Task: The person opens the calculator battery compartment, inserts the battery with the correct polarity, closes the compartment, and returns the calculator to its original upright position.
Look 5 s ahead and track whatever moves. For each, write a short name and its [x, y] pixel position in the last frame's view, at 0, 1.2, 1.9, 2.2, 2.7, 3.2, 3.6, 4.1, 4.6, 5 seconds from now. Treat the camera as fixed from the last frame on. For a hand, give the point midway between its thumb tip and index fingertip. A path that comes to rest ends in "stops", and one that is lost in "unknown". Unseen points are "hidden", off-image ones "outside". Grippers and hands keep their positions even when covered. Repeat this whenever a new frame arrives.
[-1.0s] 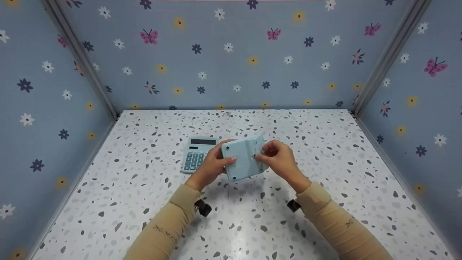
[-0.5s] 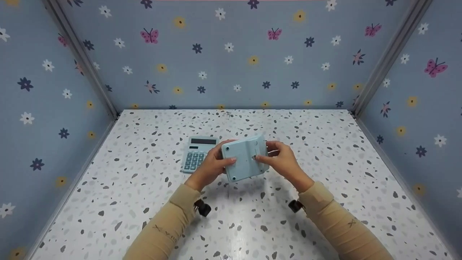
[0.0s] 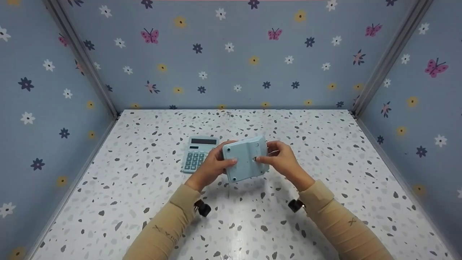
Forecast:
light blue calculator: [245, 159] [250, 160] [256, 157] [256, 158] [256, 160] [258, 160] [258, 158] [257, 154] stops
left hand: [234, 147] [244, 154] [252, 163] [255, 165] [247, 166] [241, 165] [240, 163] stops
right hand: [256, 148] [260, 142] [262, 145] [264, 144] [265, 144] [268, 143] [272, 142] [270, 140] [268, 139] [266, 141]

